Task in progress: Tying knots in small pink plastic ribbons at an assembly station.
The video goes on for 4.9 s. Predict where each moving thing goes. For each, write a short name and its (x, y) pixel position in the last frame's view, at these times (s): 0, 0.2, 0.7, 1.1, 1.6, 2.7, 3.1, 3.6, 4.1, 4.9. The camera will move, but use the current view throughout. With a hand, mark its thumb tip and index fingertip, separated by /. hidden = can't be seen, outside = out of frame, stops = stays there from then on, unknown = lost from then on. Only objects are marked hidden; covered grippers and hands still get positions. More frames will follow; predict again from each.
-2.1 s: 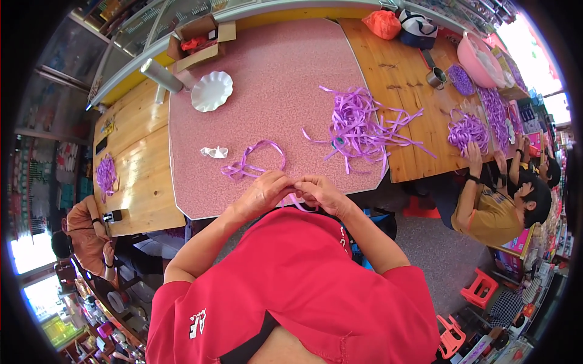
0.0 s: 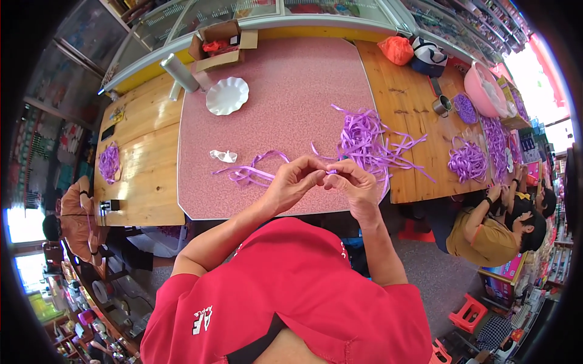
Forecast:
purple ribbon: (328, 172) (314, 172) (308, 164) (309, 146) (315, 162) (304, 189) (304, 180) (299, 204) (301, 204) (301, 200)
left hand: (322, 173)/(324, 167) (304, 178)/(308, 172) (296, 151)/(317, 141) (219, 134)/(231, 125) (224, 135)/(236, 129) (301, 158)/(301, 165) (305, 162)/(305, 160) (292, 157)/(294, 158) (295, 163)/(300, 163) (298, 170)/(299, 168)
right hand: (330, 179)/(329, 168) (323, 173)/(326, 164) (318, 172)/(326, 169) (417, 161)/(415, 156) (427, 161)/(425, 159) (303, 156)/(303, 151) (308, 155)/(308, 153) (306, 161)/(306, 151) (314, 168)/(314, 157) (313, 167)/(311, 160)

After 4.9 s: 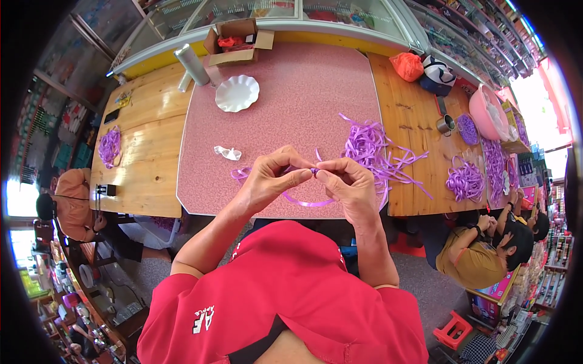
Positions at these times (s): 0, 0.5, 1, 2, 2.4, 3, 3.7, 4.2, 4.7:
left hand: (308, 174)/(309, 172) (308, 175)/(307, 172) (310, 168)/(310, 163) (307, 171)/(310, 173) (309, 179)/(313, 173) (305, 193)/(305, 195) (302, 180)/(305, 189) (303, 176)/(307, 185) (304, 179)/(307, 183)
right hand: (323, 173)/(321, 165) (319, 175)/(317, 169) (322, 169)/(321, 162) (326, 171)/(318, 164) (325, 176)/(317, 170) (313, 193)/(314, 189) (307, 189)/(309, 179) (315, 185)/(310, 175) (315, 184)/(312, 180)

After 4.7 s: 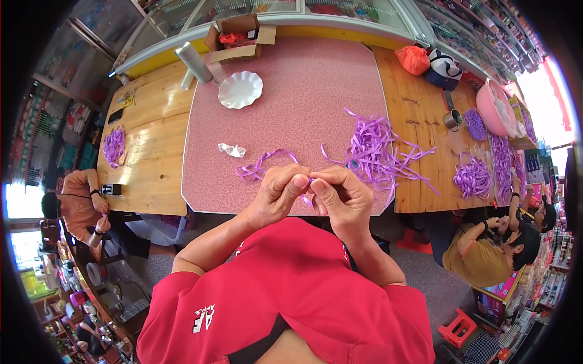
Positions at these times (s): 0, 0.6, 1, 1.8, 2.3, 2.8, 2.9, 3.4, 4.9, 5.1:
purple ribbon: (308, 200) (307, 192) (308, 204) (313, 207) (312, 193) (318, 187) (317, 185) (312, 196) (318, 184) (317, 189)
left hand: (306, 179)/(310, 182) (312, 173)/(310, 177) (310, 177)/(309, 181) (315, 171)/(310, 183) (311, 152)/(315, 172) (313, 156)/(314, 175) (313, 160)/(311, 179) (311, 159)/(314, 174) (316, 186)/(313, 183) (316, 187)/(313, 186)
right hand: (317, 184)/(314, 179) (313, 181)/(313, 172) (318, 186)/(317, 174) (320, 179)/(320, 174) (322, 166)/(320, 159) (326, 172)/(326, 162) (324, 174)/(325, 164) (318, 168)/(321, 163) (321, 187)/(325, 180) (319, 191)/(322, 183)

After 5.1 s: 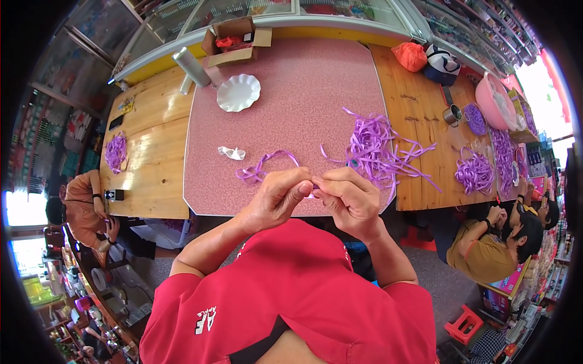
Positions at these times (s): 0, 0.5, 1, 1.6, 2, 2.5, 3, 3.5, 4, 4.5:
purple ribbon: (314, 189) (310, 177) (310, 200) (310, 196) (305, 210) (316, 192) (317, 182) (318, 185) (313, 195) (313, 173)
left hand: (313, 187)/(311, 186) (304, 167)/(313, 186) (305, 173)/(312, 180) (312, 176)/(314, 177) (306, 166)/(311, 175) (306, 165)/(321, 174) (313, 178)/(317, 179) (310, 180)/(317, 186) (309, 164)/(316, 176) (304, 168)/(310, 171)
right hand: (317, 191)/(319, 183) (314, 179)/(317, 171) (315, 184)/(316, 171) (317, 183)/(323, 177) (312, 177)/(315, 171) (318, 177)/(324, 169) (316, 185)/(324, 175) (316, 189)/(326, 177) (316, 177)/(319, 170) (315, 177)/(317, 166)

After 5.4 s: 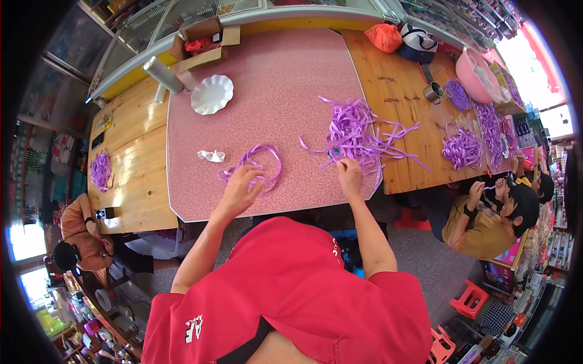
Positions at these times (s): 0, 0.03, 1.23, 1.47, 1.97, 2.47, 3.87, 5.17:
purple ribbon: (336, 160) (336, 160) (281, 152) (284, 151) (294, 156) (305, 164) (316, 155) (318, 168)
left hand: (260, 182)/(259, 171) (264, 185)/(263, 174) (261, 144)/(262, 147) (224, 119)/(223, 116) (221, 119)/(219, 109) (231, 112)/(234, 98) (291, 150)/(294, 143) (297, 157)/(297, 151)
right hand: (339, 164)/(341, 163) (336, 161)/(338, 160) (279, 153)/(279, 149) (284, 152)/(288, 152) (294, 156)/(296, 156) (306, 158)/(307, 160) (313, 150)/(313, 147) (307, 159)/(306, 153)

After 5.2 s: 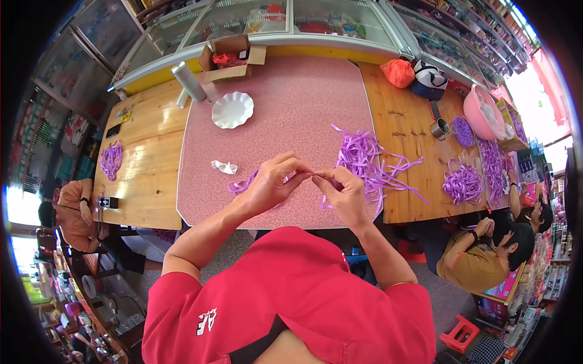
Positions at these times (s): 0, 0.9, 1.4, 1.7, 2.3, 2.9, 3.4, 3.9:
purple ribbon: (324, 188) (319, 182) (315, 184) (313, 184) (301, 162) (303, 171) (304, 163) (307, 171)
left hand: (307, 176)/(307, 171) (305, 177)/(306, 172) (295, 177)/(302, 175) (296, 177)/(303, 173) (298, 173)/(293, 169) (300, 167)/(300, 169) (301, 165)/(302, 164) (305, 170)/(305, 170)
right hand: (316, 180)/(315, 174) (313, 168)/(313, 175) (308, 168)/(308, 179) (310, 162)/(307, 172) (307, 163)/(302, 165) (305, 173)/(310, 172) (306, 167)/(309, 161) (310, 171)/(310, 172)

